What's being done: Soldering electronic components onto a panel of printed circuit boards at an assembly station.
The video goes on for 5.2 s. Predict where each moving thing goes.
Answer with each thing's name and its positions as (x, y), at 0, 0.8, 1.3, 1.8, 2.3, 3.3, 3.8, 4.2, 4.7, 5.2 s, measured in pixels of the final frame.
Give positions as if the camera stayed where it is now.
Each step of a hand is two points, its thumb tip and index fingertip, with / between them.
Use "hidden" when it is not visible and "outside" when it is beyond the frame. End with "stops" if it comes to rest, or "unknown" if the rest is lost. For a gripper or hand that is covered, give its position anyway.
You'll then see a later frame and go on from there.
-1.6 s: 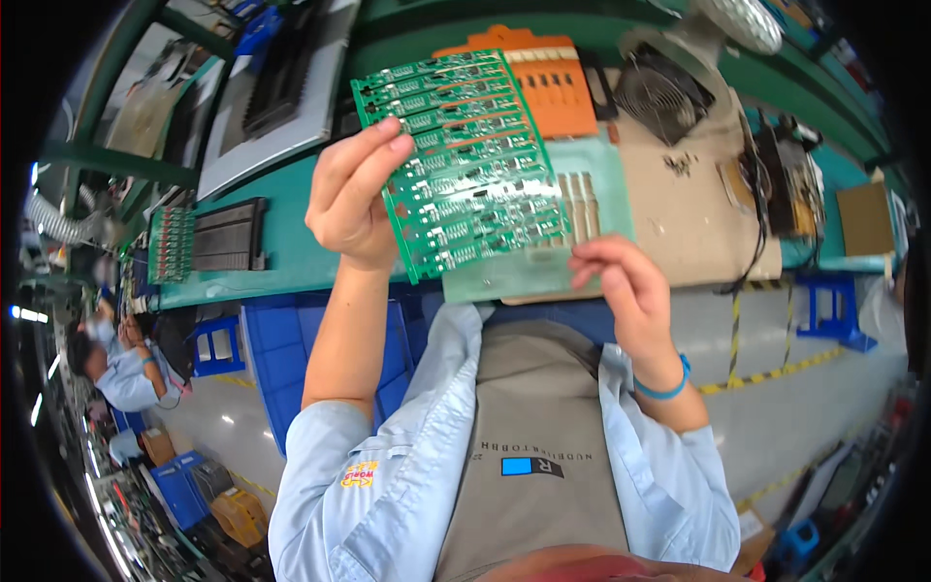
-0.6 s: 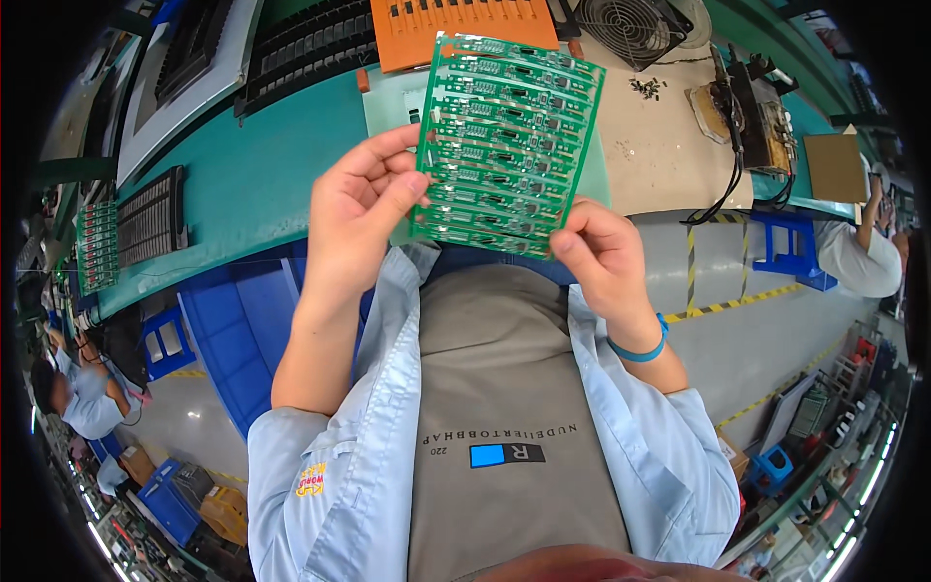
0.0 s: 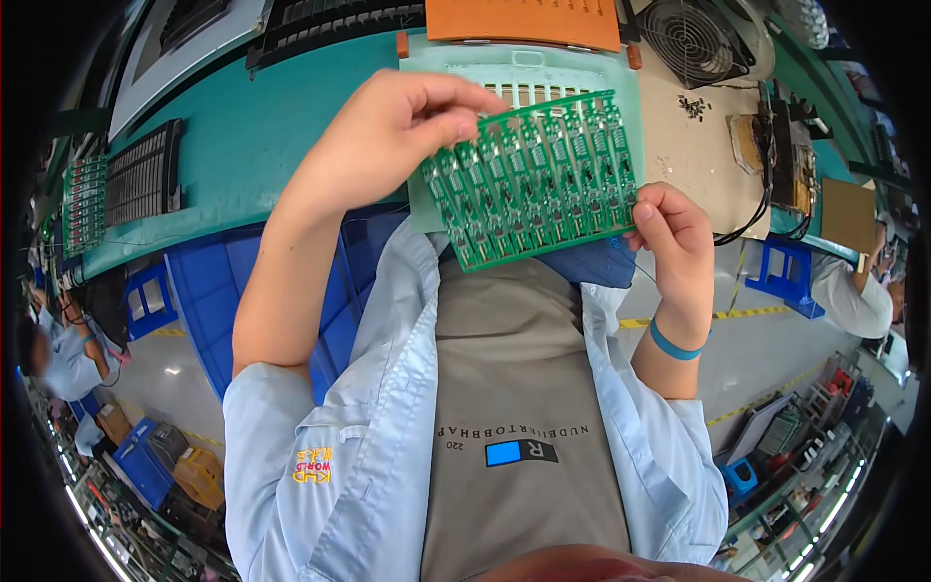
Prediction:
green circuit board panel: (535, 178) (596, 103) (612, 95) (634, 98) (619, 37) (540, 58) (527, 76) (516, 70) (509, 76) (503, 73)
pale green soldering jig with orange hinged lid: (521, 102) (521, 102) (527, 140) (523, 135) (505, 81) (498, 80) stops
left hand: (462, 131)/(493, 103) (409, 103)/(390, 68) (410, 65)/(400, 50) (392, 59)/(384, 42) (377, 12)/outside (391, 39)/(377, 8) (414, 98)/(407, 66) (428, 121)/(415, 72) (425, 134)/(426, 83) (421, 131)/(425, 82)
right hand: (639, 205)/(631, 205) (678, 158)/(665, 155) (691, 150)/(676, 143) (702, 153)/(686, 143) (694, 106)/(676, 92) (658, 99)/(642, 102) (626, 108)/(614, 117) (621, 112)/(609, 118) (605, 121)/(605, 121) (592, 124)/(596, 121)

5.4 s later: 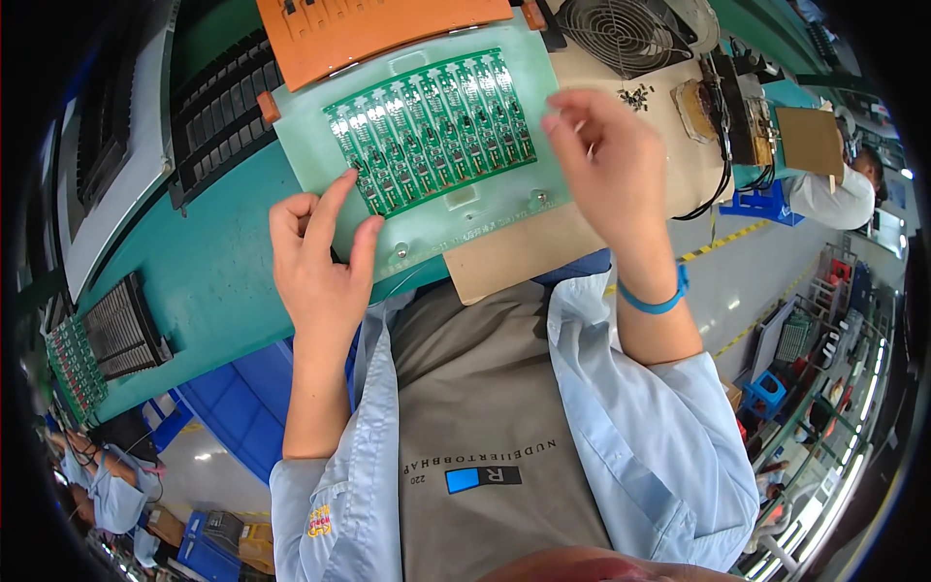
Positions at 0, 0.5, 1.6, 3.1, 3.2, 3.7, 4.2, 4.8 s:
left hand: (370, 222)/(354, 176) (371, 218)/(350, 176) (360, 216)/(333, 172) (433, 173)/(454, 89) (433, 171)/(455, 90) (409, 151)/(428, 91) (354, 158)/(369, 104) (360, 158)/(366, 106)
right hand: (553, 120)/(558, 106) outside (571, 126)/(558, 95) (507, 194)/(520, 192) (502, 192)/(517, 191) (497, 172)/(516, 175) (387, 232)/(399, 220) (385, 233)/(397, 227)

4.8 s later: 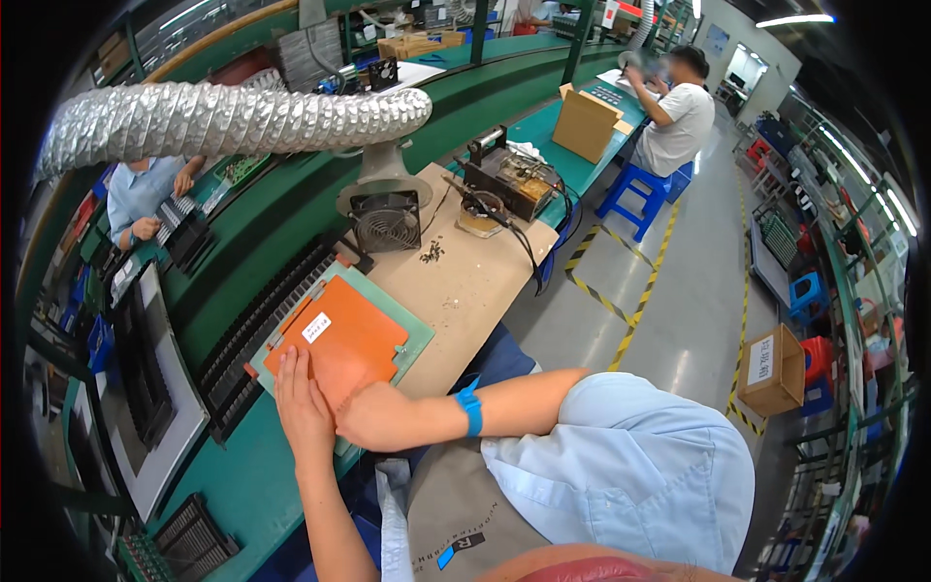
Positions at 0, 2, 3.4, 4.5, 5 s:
green circuit board panel: hidden (365, 352) (355, 324) (339, 333) (339, 333)
pale green soldering jig with orange hinged lid: (339, 352) (365, 353) (358, 337) (347, 341) (347, 341)
thin solder wire: hidden hidden (369, 457) (342, 446) (327, 429)
left hand: (313, 385)/(301, 354) (328, 418)/(301, 394) (356, 462)/(345, 455) (331, 467)/(326, 464) (310, 445)/(304, 440)
right hand: (349, 425)/(356, 419) (412, 284)/(389, 285) (413, 301)/(398, 265) (484, 260)/(467, 262) (549, 221)/(530, 213)

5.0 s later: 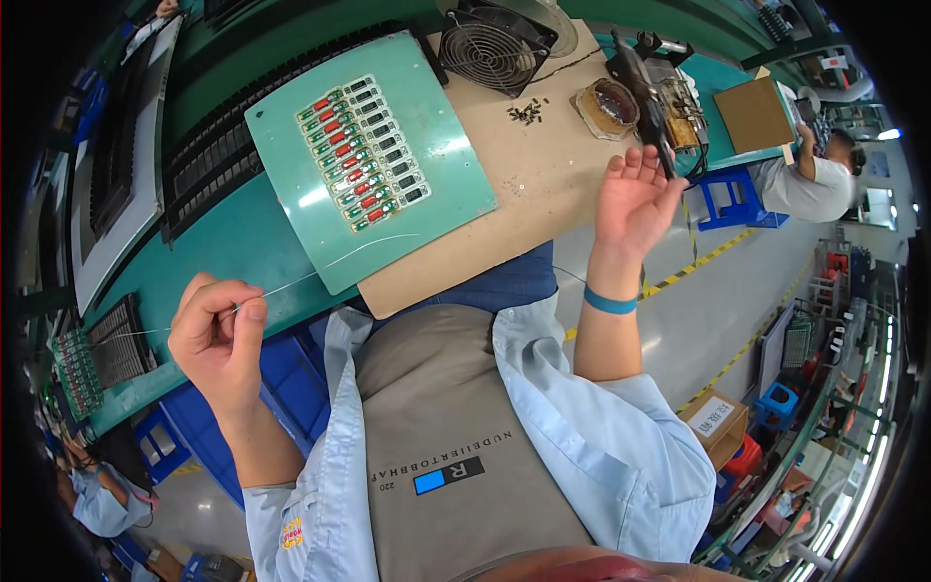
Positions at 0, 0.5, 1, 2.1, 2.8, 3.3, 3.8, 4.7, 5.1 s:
thin solder wire: (288, 285) (263, 260) (237, 211) (251, 108) (252, 115) stops
black-handled soldering iron: (649, 116) (667, 153) (635, 152) (389, 109) (374, 104) (376, 105) (374, 102) (374, 103) (376, 89)
left hand: (260, 300)/(254, 294) (218, 278)/(214, 267) (191, 240)/(185, 230) (214, 122)/(214, 107) (209, 129)/(209, 119) (212, 130)/(213, 122) (204, 135)/(205, 125) (206, 132)/(208, 119) (199, 131)/(200, 118)
right hand: (679, 175)/(664, 148) (694, 214)/(690, 173) (681, 213)/(678, 160) (424, 183)/(446, 131) (424, 183)/(446, 131) (423, 180)/(450, 130) (425, 182)/(443, 126) (427, 186)/(445, 131) (440, 177)/(467, 120)

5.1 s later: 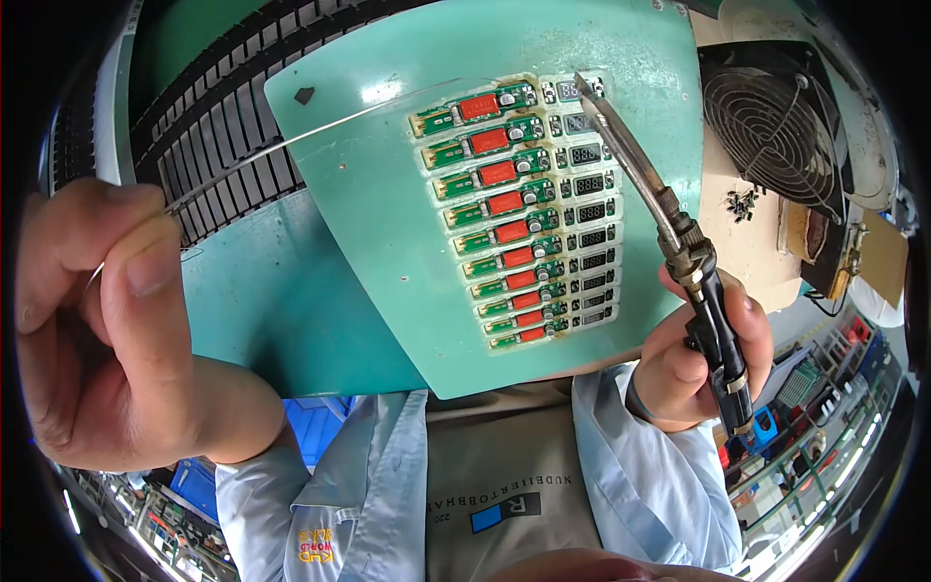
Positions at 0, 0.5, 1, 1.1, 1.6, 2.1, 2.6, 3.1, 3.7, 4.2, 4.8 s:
thin solder wire: (276, 147) (314, 192) (322, 188) (322, 185) (325, 171) (316, 185) (349, 208) (352, 212) (350, 197) (352, 185) (204, 267)
black-handled soldering iron: (691, 262) (650, 281) (648, 278) (647, 277) (647, 278) (662, 295) (644, 302) (644, 300) (643, 301) (673, 322) (778, 345)
left hand: (134, 237)/(120, 200) (190, 257)/(178, 224) (201, 248)/(191, 214) (201, 245)/(195, 209) (205, 234)/(199, 200) (175, 258)/(163, 219) (202, 288)/(188, 252) (234, 266)/(230, 232) (235, 244)/(233, 218) (231, 233)/(226, 205) (139, 329)/(129, 319)
right hand: (653, 361)/(727, 294) (621, 359)/(680, 302) unknown

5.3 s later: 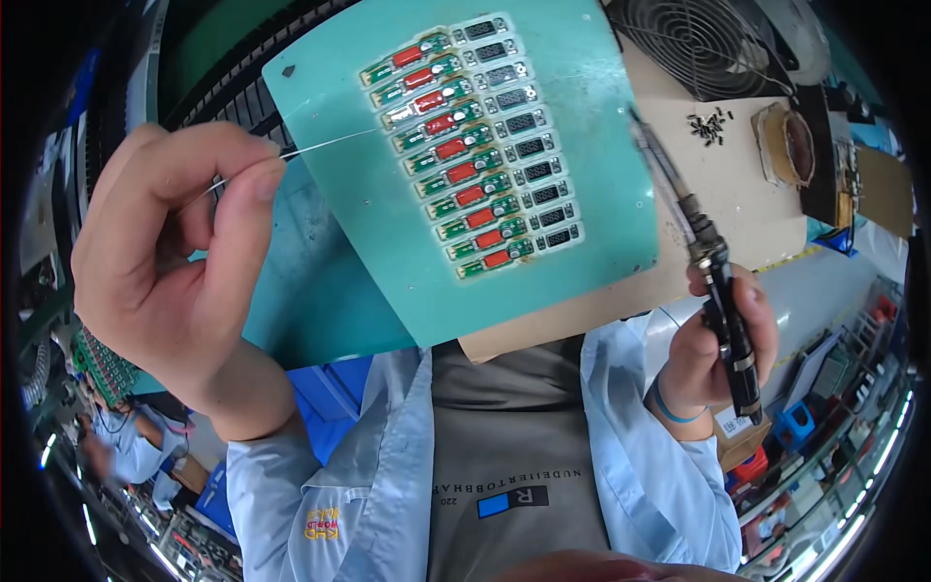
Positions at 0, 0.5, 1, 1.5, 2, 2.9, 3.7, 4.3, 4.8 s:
thin solder wire: (323, 144) (323, 139) (329, 143) (341, 143) (342, 137) (341, 147) (356, 158) stops
black-handled soldering iron: (708, 255) (600, 234) (598, 228) (593, 228) (591, 226) (619, 245) (606, 249) (602, 245) (629, 254)
left hand: (255, 172)/(252, 148) (259, 168)/(254, 144) (270, 167)/(266, 145) (275, 167)/(274, 142) (278, 163)/(280, 138) (278, 169)/(274, 146) (297, 185)/(289, 161) (305, 173)/(298, 151) (314, 166)/(306, 145)
right hand: (699, 329)/(747, 279) (583, 317)/(624, 249) (580, 305)/(624, 241) (575, 309)/(619, 245) (575, 308)/(620, 239) (596, 340)/(649, 264) (595, 328)/(638, 261) (597, 332)/(639, 258) (625, 350)/(661, 270)

